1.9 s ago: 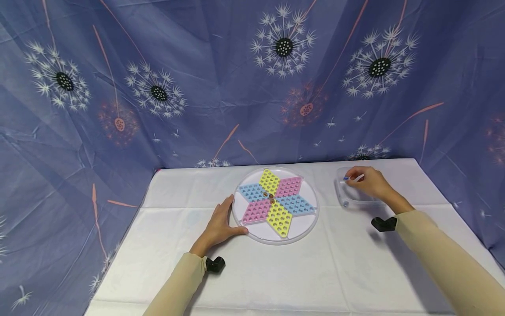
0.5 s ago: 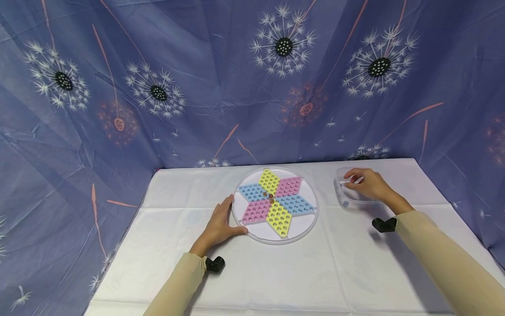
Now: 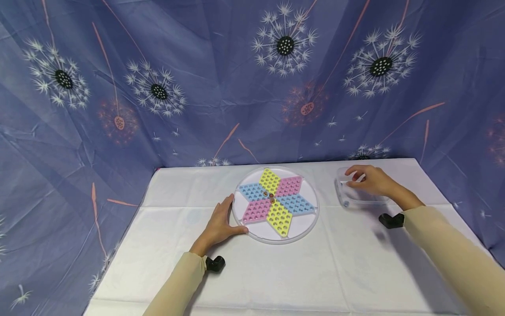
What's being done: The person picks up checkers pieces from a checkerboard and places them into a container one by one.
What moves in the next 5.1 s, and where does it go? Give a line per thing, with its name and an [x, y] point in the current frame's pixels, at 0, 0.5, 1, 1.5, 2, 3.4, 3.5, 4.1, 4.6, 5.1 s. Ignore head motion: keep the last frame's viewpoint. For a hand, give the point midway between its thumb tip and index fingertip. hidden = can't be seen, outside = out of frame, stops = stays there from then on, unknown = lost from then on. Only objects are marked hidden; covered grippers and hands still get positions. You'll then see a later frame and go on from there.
right hand: [351, 180] [345, 176] [337, 173] [324, 172] [307, 171] [276, 187] [275, 189] [275, 197] stops

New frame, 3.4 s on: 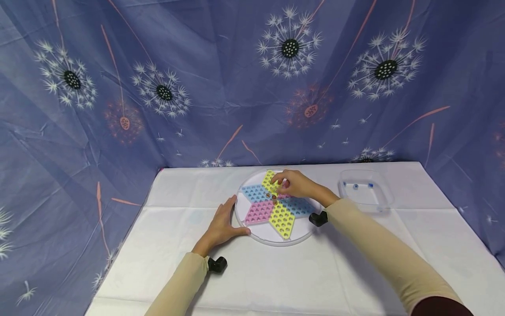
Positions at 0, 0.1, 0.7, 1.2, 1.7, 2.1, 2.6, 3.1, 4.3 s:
red glass marble: [274, 197] [274, 197] [273, 196] [273, 197] [274, 196] [276, 192] [276, 176] [277, 173] [311, 171]
right hand: [279, 189] [278, 191] [278, 199] [278, 199] [278, 199] [281, 191] [280, 178] [281, 176] [317, 173]

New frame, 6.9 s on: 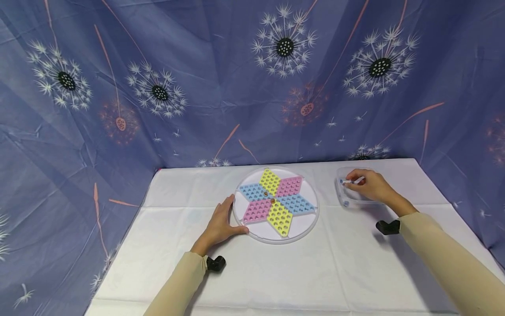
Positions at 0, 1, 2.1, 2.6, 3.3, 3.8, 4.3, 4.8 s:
right hand: [351, 183] [352, 181] [345, 170] [337, 166] [320, 166] [299, 173] [281, 184] [276, 195]

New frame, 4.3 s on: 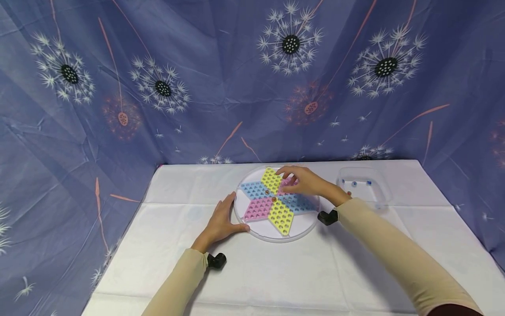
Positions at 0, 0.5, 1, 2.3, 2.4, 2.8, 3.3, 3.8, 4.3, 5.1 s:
red glass marble: [274, 199] [274, 199] [274, 199] [273, 198] [273, 198] [274, 198] [276, 188] [276, 174] [277, 173] [313, 166]
right hand: [283, 183] [278, 194] [278, 200] [278, 201] [278, 201] [280, 200] [281, 188] [281, 177] [283, 176] [320, 168]

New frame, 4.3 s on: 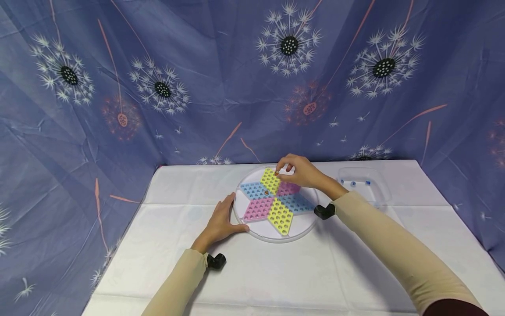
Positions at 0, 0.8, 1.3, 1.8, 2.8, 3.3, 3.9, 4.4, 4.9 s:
red glass marble: [276, 173] [312, 166] [327, 166] [344, 168] [349, 177] [346, 182] [345, 182] [346, 182] [346, 190]
right hand: [282, 176] [318, 168] [332, 168] [350, 171] [354, 179] [352, 185] [351, 185] [351, 185] [350, 179]

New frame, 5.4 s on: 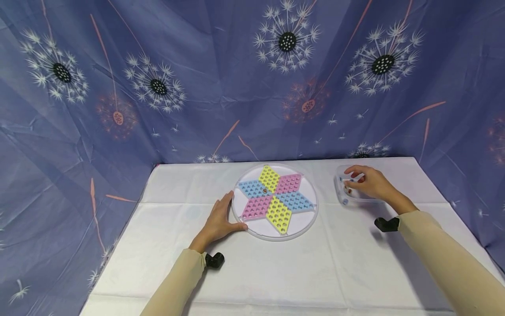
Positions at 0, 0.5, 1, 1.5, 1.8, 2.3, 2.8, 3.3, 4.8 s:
right hand: [350, 179] [347, 175] [339, 163] [330, 159] [323, 159] [298, 164] [276, 172] [268, 179] [269, 193]

